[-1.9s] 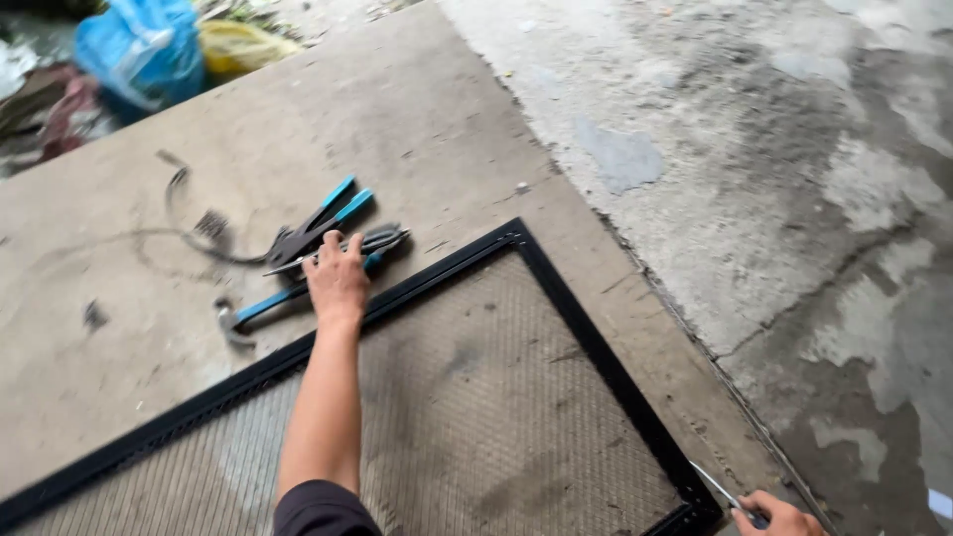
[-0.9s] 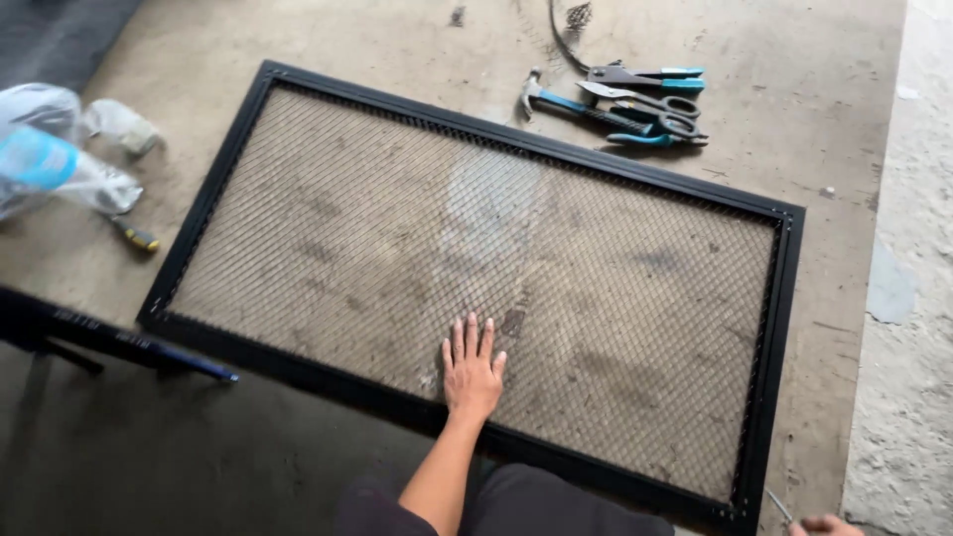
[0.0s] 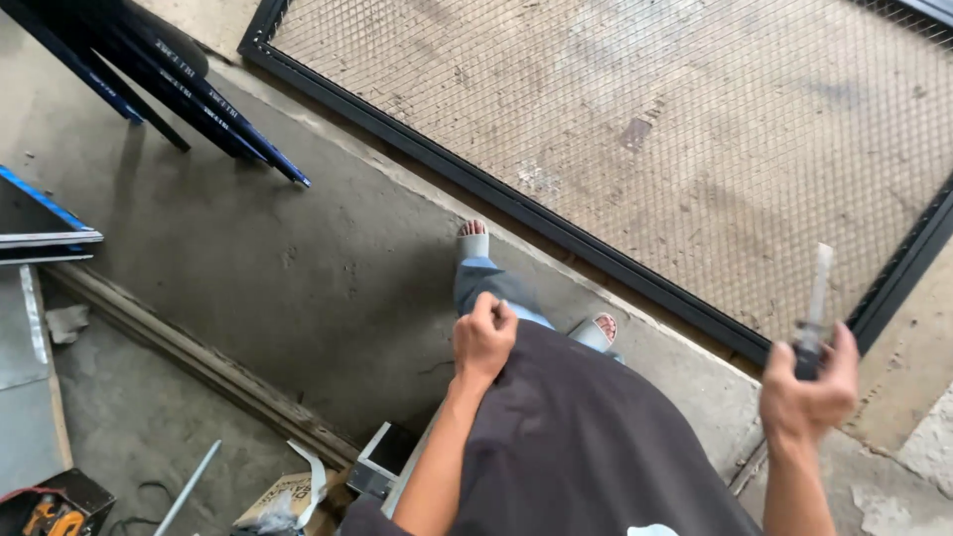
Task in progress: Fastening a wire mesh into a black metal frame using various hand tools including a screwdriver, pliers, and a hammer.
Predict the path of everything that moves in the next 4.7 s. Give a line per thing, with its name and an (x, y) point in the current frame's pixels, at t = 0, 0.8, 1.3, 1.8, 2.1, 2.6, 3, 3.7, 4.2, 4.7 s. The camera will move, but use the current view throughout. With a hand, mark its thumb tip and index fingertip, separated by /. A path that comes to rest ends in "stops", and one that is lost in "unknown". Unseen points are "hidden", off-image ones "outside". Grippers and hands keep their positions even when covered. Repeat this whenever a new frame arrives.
flathead screwdriver with dark translucent handle: (813, 320) (565, 301) (536, 276) (626, 227) (622, 271) (562, 242) (506, 146) (456, 142) (437, 149) (430, 152)
left hand: (504, 307)/(497, 319) (423, 54)/(396, 22) (488, 176)/(505, 133) (478, 178)/(477, 137) (469, 174)/(473, 133) (372, 79)/(368, 29) (343, 63)/(337, 20) (331, 47)/(319, 2) (337, 59)/(320, 10) (357, 110)/(362, 67)
right hand: (788, 342)/(837, 320) (550, 316)/(577, 302) (525, 296)/(547, 280) (619, 252)/(639, 224) (610, 295)/(628, 272) (544, 249)/(564, 250) (491, 158)/(514, 155) (450, 155)/(471, 144) (431, 166)/(450, 150) (425, 164)/(445, 149)

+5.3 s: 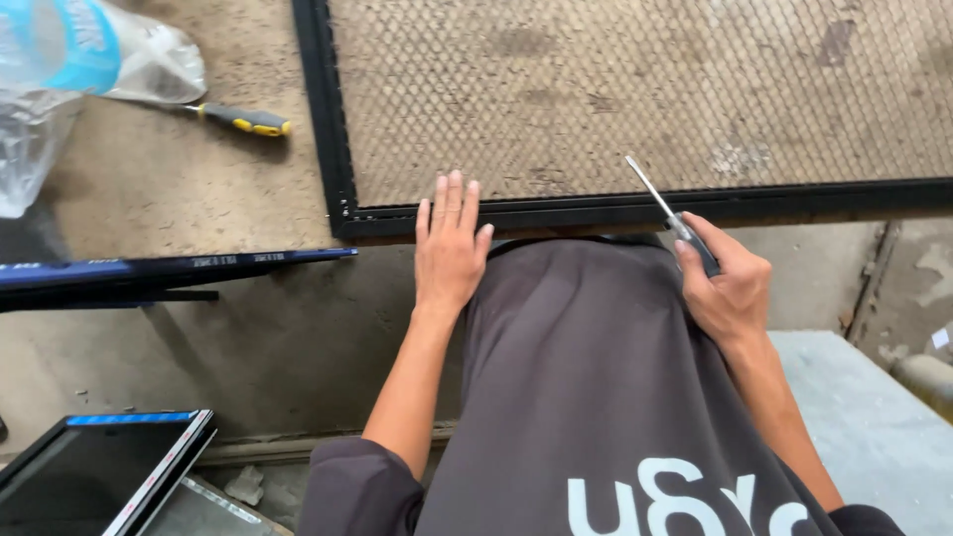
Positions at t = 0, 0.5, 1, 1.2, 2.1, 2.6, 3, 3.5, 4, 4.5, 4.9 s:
flathead screwdriver with dark translucent handle: (673, 219) (737, 251) (810, 233) (814, 228) (572, 284) (550, 289) (626, 297) (682, 272) (644, 269) (651, 247) (710, 259)
left hand: (490, 226)/(471, 183) (550, 209)/(539, 222) (584, 271)/(576, 221) (538, 298)/(527, 250) (446, 245)/(436, 194) (476, 247)/(478, 186) (573, 233)/(578, 173) (596, 234)/(585, 182) (573, 239)/(585, 177) (513, 186)/(505, 127) outside
right hand: (682, 241)/(687, 215) (744, 270)/(751, 249) (820, 259)/(826, 235) (831, 248)/(834, 225) (579, 304)/(588, 285) (550, 308)/(562, 288) (627, 317)/(635, 299) (684, 295)/(691, 276) (649, 285)/(657, 266) (655, 278)/(665, 256) (714, 283)/(733, 261)

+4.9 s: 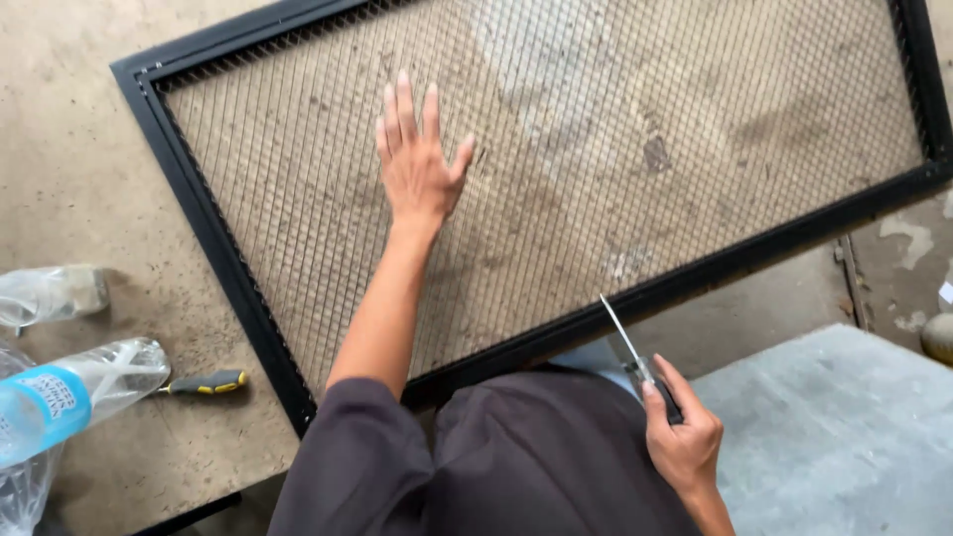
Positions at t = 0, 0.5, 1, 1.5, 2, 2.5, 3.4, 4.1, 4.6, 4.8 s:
flathead screwdriver with dark translucent handle: (639, 363) (706, 294) (680, 280) (661, 328) (648, 332) (639, 343) (667, 327) (800, 312) outside outside
left hand: (471, 134)/(430, 83) (474, 50)/(431, 5) (518, 124)/(494, 80) (577, 354)/(574, 282) (591, 339)/(574, 282) (588, 341)/(575, 281) (533, 226)/(518, 181) (661, 229)/(649, 181) (749, 197)/(743, 154) (749, 192)/(744, 150)
right hand: (650, 384)/(659, 358) (714, 307)/(720, 289) (692, 300)/(693, 279) (669, 349)/(671, 326) (657, 351)/(656, 330) (643, 358)/(646, 344) (678, 347)/(676, 329) (810, 325)/(813, 312) outside outside

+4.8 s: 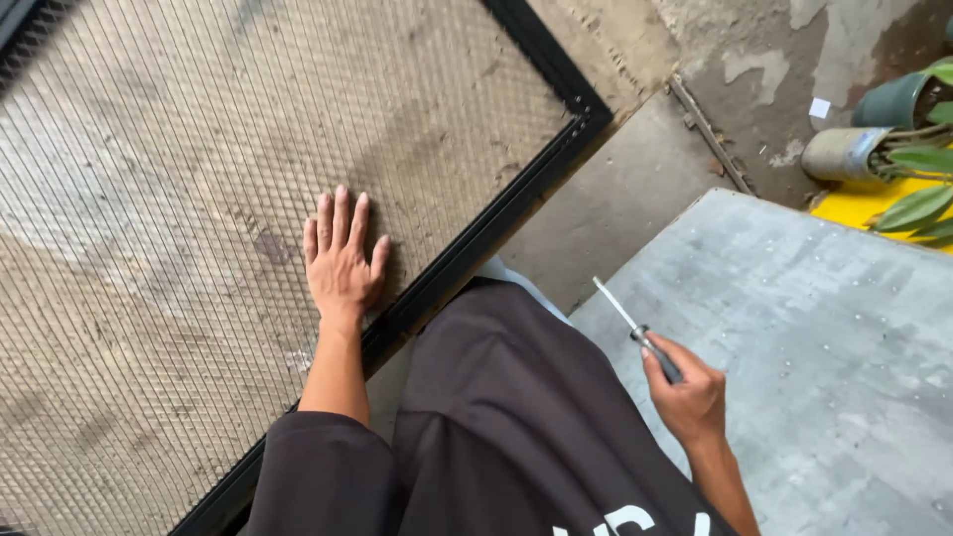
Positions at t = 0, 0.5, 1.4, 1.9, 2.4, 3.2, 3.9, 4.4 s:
flathead screwdriver with dark translucent handle: (639, 333) (695, 264) outside outside outside outside outside outside
left hand: (388, 239)/(364, 196) (354, 175)/(296, 172) (469, 104)/(416, 109) (516, 78)/(461, 103) (537, 63)/(492, 99) outside outside outside
right hand: (647, 352)/(651, 334) (705, 281)/(707, 264) outside outside outside outside outside outside

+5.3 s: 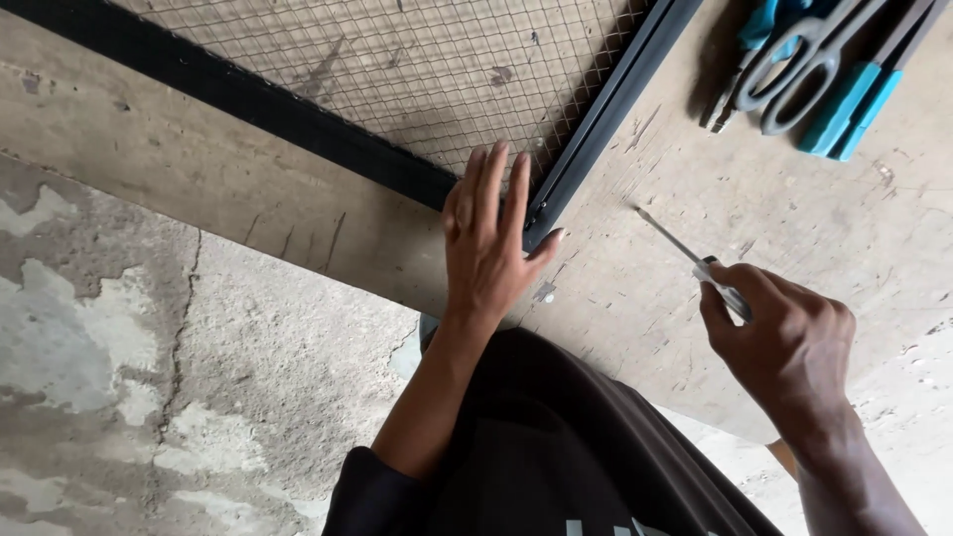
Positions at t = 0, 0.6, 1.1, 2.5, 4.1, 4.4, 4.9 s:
flathead screwdriver with dark translucent handle: (703, 266) (701, 265) (695, 278) (662, 293) hidden hidden (637, 251)
left hand: (560, 228)/(522, 157) (650, 300)/(670, 261) (521, 205)/(504, 167) outside outside outside (665, 299)/(696, 258)
right hand: (707, 276)/(711, 278) (703, 274)/(708, 273) (695, 281)/(703, 286) (659, 308)/(662, 306) unknown

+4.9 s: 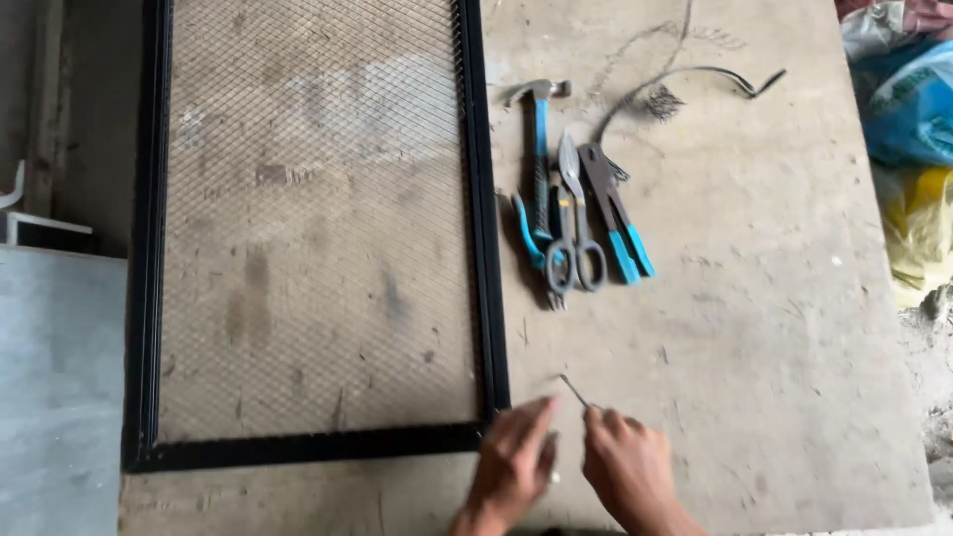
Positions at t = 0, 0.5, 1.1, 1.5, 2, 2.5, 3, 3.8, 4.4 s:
flathead screwdriver with dark translucent handle: (585, 405) (716, 474) (787, 481) (936, 486) outside outside outside (798, 42) (798, 42)
thin strip of wire mesh offcut: (643, 36) (643, 36) (643, 36) (643, 36) (643, 36) (643, 36) (643, 36) (643, 36) outside
left hand: (556, 437)/(556, 401) outside/(576, 497) (641, 469)/(651, 441) (755, 504)/(736, 498) (801, 490)/(808, 490) (799, 493)/(825, 499) outside outside/(910, 222) outside
right hand: (607, 442)/(599, 440) (712, 485)/(706, 471) (776, 499)/(772, 489) (922, 506)/(910, 490) outside outside outside (688, 55)/(656, 47) outside

